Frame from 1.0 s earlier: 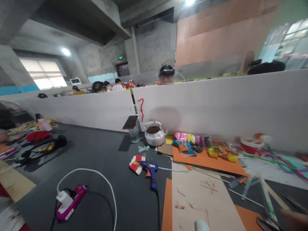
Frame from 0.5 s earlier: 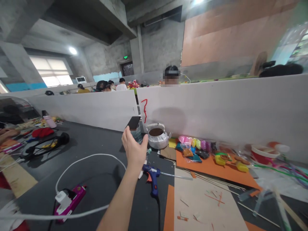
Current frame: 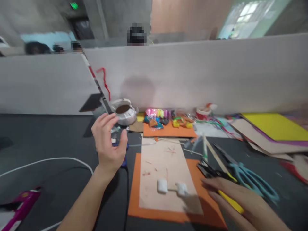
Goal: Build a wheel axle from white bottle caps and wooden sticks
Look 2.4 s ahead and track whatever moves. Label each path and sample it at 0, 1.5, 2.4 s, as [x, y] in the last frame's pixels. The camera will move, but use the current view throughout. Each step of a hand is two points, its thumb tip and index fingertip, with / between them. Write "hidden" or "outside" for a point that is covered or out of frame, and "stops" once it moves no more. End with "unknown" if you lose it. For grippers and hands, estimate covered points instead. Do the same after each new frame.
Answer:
left hand: [123, 131]/[118, 119] [160, 192]/[160, 182] [153, 180]/[154, 172]

